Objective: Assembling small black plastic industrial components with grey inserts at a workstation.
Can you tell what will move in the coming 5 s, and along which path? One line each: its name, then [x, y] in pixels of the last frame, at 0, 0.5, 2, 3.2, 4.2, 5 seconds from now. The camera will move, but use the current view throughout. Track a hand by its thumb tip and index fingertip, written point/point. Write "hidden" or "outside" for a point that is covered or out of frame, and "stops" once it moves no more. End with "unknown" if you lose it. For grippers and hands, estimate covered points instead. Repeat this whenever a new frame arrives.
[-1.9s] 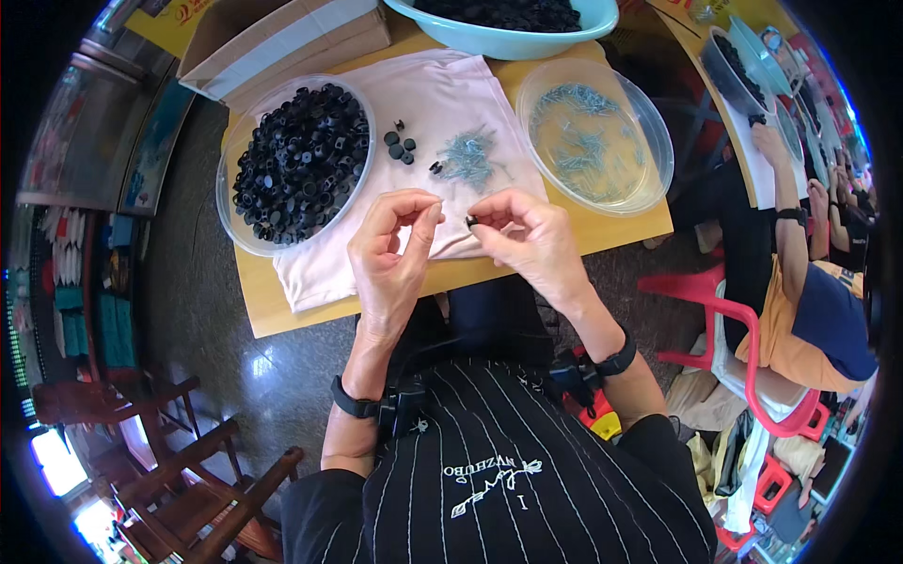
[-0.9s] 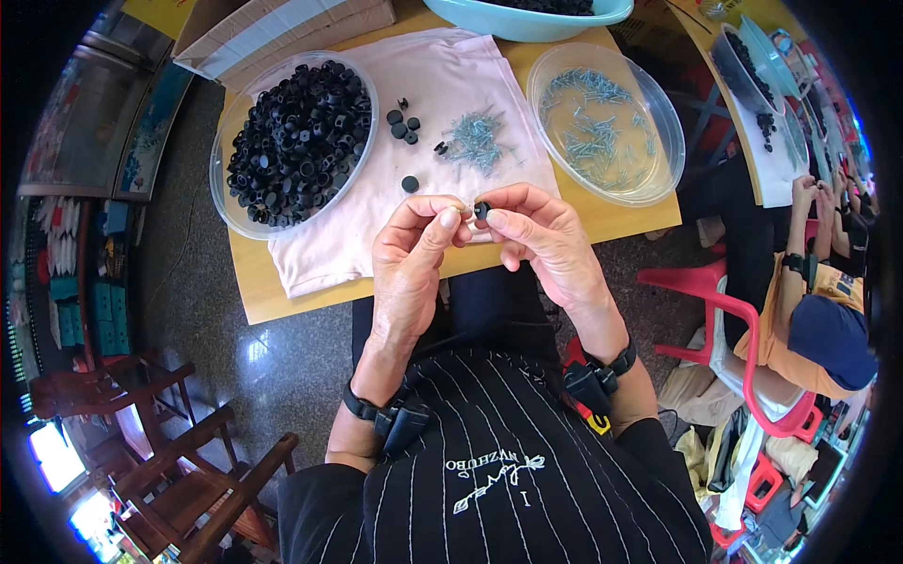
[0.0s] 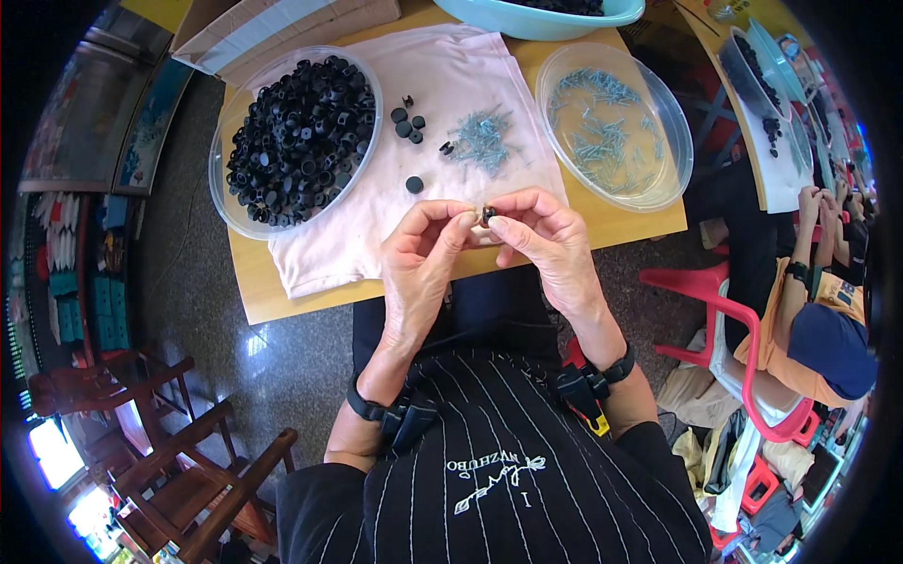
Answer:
small black plastic insert: [488, 214] [490, 216] [510, 233] [506, 232] [497, 218] [499, 213]
round black plastic cap: [415, 185] [415, 185] [486, 235] [502, 240] [497, 232] [501, 221]
left hand: [465, 220]/[464, 208] [415, 200]/[408, 171] [459, 240]/[469, 210] [484, 254]/[484, 222] [487, 247]/[480, 221] [490, 236]/[483, 214]
right hand: [501, 223]/[492, 206] [499, 230]/[493, 207] [522, 250]/[519, 220] [522, 248]/[522, 220] [504, 245]/[509, 211] [510, 230]/[509, 205]

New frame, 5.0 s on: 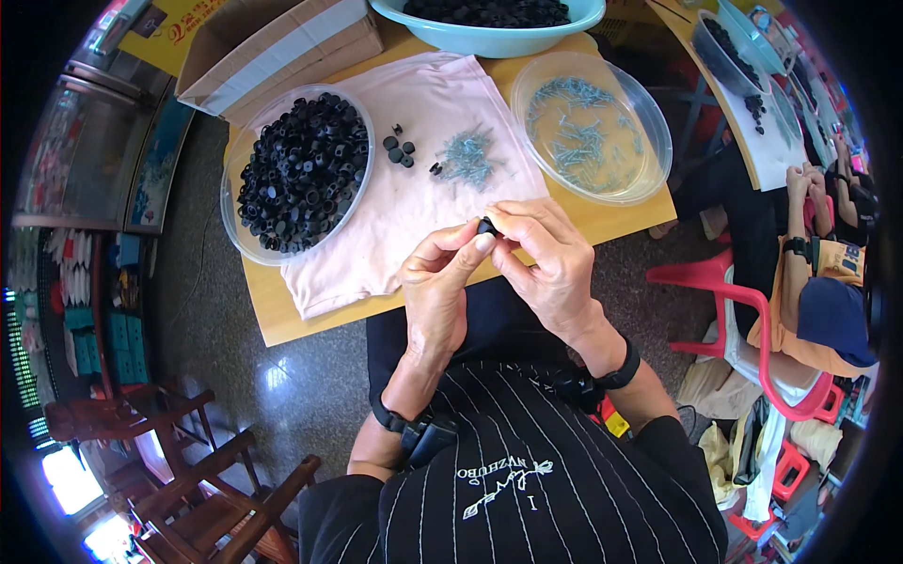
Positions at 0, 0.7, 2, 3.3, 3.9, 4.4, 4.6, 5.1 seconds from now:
small black plastic insert: [487, 223] [526, 55] hidden hidden hidden hidden hidden hidden
round black plastic cap: [485, 228] [525, 59] hidden hidden hidden hidden hidden hidden
small black plastic insert: [436, 169] [436, 169] [485, 219] [474, 220] [477, 219] [482, 218] [479, 220] [494, 214]
round black plastic cap: [395, 155] [395, 155] [395, 155] [395, 155] [395, 155] [395, 155] [394, 159] [464, 228]
thin metal wire spring: hidden hidden hidden [460, 214] [469, 219] [474, 221] [472, 223] [485, 217]
left hand: [481, 245]/[473, 226] [425, 194]/[425, 180] [451, 191]/[445, 186] [449, 226]/[449, 212] [463, 237]/[458, 215] [383, 172]/[393, 154] [381, 177]/[391, 157] [465, 247]/[455, 220]
right hand: [500, 238]/[494, 214] [525, 78]/[531, 52] [493, 228]/[493, 212] [494, 225]/[476, 213] [493, 221]/[477, 212] [496, 221]/[482, 211] [496, 223]/[482, 213] [511, 218]/[493, 206]

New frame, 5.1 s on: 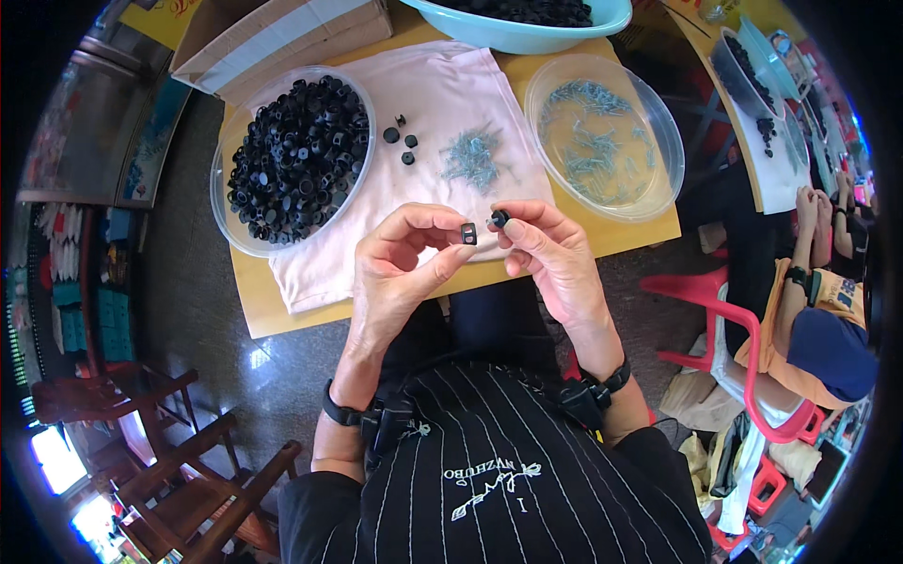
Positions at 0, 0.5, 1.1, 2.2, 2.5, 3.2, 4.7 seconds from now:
small black plastic insert: [499, 219] [498, 243] [490, 244] [483, 247] [492, 243] [495, 236] [491, 217]
round black plastic cap: [468, 234] [475, 244] [467, 248] [473, 247] [481, 249] [488, 245] [487, 226]
thin metal wire spring: [490, 221] [488, 243] [480, 245] hidden hidden hidden hidden
left hand: [467, 252]/[459, 223] [469, 262]/[461, 231] [458, 265]/[451, 233] [464, 267]/[460, 241] [467, 266]/[468, 245] [477, 261]/[455, 228] [478, 243]/[454, 209]
right hand: [517, 226]/[498, 210] [510, 257]/[506, 232] [497, 265]/[498, 234] [498, 261]/[493, 233] [503, 256]/[498, 233] [509, 247]/[503, 229] [495, 236]/[497, 208]

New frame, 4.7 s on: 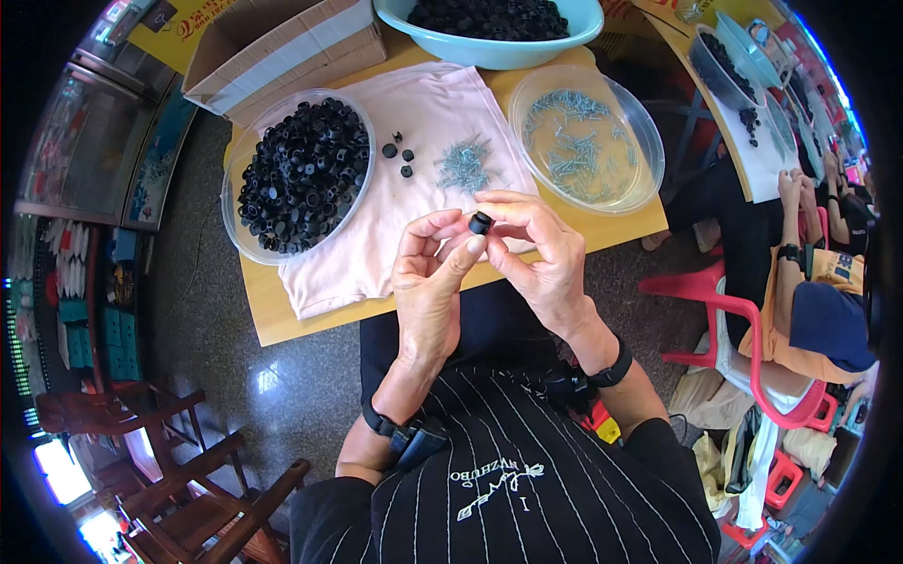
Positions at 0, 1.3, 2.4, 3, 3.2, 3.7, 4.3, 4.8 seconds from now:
small black plastic insert: [406, 171] [447, 202] [510, 224] [484, 229] [478, 233] [476, 239] [489, 209] [499, 213]
thin metal wire spring: hidden hidden hidden [472, 234] [467, 236] [471, 239] [485, 216] [492, 221]
left hand: [471, 244]/[448, 214] [445, 220]/[435, 202] [491, 195]/[495, 186] [449, 237]/[460, 228] [446, 238]/[456, 232] [459, 250]/[461, 238] [428, 196]/[429, 187] [390, 165]/[386, 153]
right hand: [487, 237]/[487, 210] [475, 203]/[461, 198] [509, 241]/[512, 221] [506, 233]/[484, 220] [501, 238]/[482, 222] [496, 241]/[480, 232] [497, 229]/[492, 207] [507, 231]/[500, 209]

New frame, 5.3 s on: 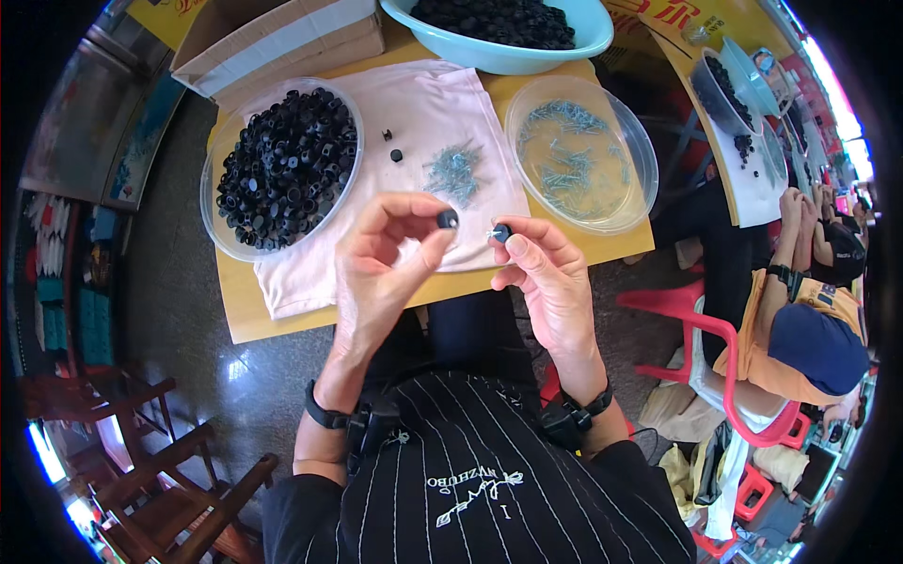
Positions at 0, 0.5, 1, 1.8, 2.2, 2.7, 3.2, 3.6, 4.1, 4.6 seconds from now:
small black plastic insert: [501, 233] [488, 251] [467, 257] [468, 253] [473, 252] [467, 242] [472, 241] [462, 200] hidden hidden
round black plastic cap: [447, 219] [455, 248] [438, 254] [458, 253] [462, 257] [461, 250] [469, 247] [459, 203] hidden hidden
small black plastic insert: [397, 155] [397, 155] [397, 155] [397, 155] [397, 155] [397, 155] [397, 155] [397, 155] [424, 187] [452, 221]
thin metal wire spring: [491, 234] [475, 249] [454, 257] hidden hidden hidden hidden hidden hidden hidden
left hand: [445, 236]/[432, 209] [451, 267]/[445, 229] [426, 268]/[424, 233] [448, 272]/[442, 240] [450, 274]/[452, 248] [455, 269]/[449, 246] [464, 260]/[459, 244] [441, 221]/[439, 202] [403, 170]/[402, 144] [437, 218]/[436, 197]
right hand: [519, 244]/[503, 222] [497, 266]/[489, 239] [474, 274]/[478, 244] [485, 268]/[479, 238] [485, 266]/[483, 240] [471, 268]/[476, 232] [480, 258]/[481, 235] [476, 212]/[480, 186] [530, 28]/[537, 8] [456, 238]/[452, 210]

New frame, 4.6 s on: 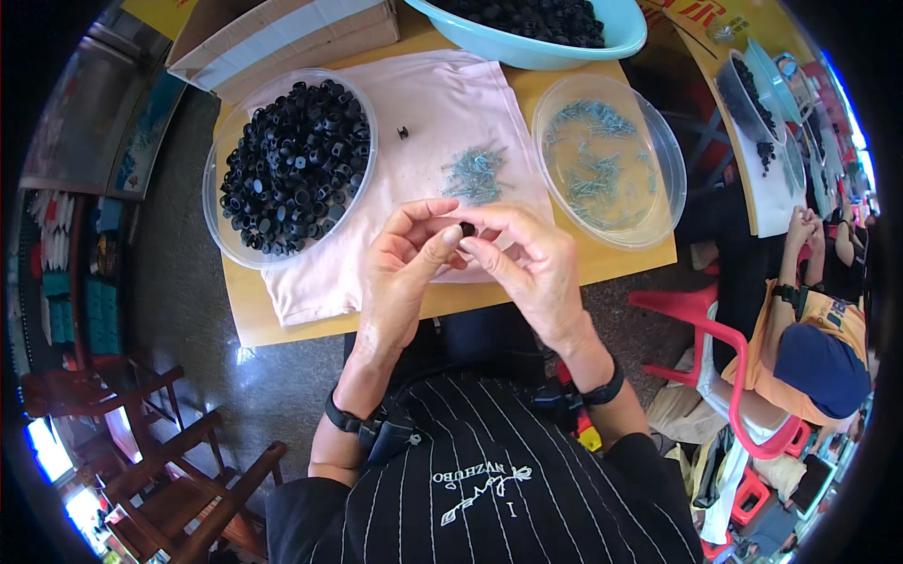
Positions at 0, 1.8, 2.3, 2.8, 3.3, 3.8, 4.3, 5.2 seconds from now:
small black plastic insert: [467, 228] [476, 264] [476, 260] [468, 236] [475, 248] [438, 266] [442, 282] [446, 261]
round black plastic cap: hidden hidden hidden hidden [318, 165] [410, 234] [421, 238] [420, 255]
thin metal wire spring: hidden [465, 271] [470, 261] [462, 240] [467, 250] [432, 262] [436, 276] hidden
left hand: [452, 228]/[450, 203] [454, 266]/[455, 250] [460, 273]/[461, 257] [336, 182]/[330, 161] [319, 177]/[310, 161] [406, 253]/[398, 215] [419, 255]/[410, 220] [402, 272]/[412, 236]
right hand: [472, 248]/[468, 220] [489, 275]/[486, 251] [485, 268]/[476, 249] [481, 247]/[472, 224] [486, 260]/[476, 237] [453, 279]/[444, 254] [453, 295]/[449, 274] [455, 278]/[452, 245]

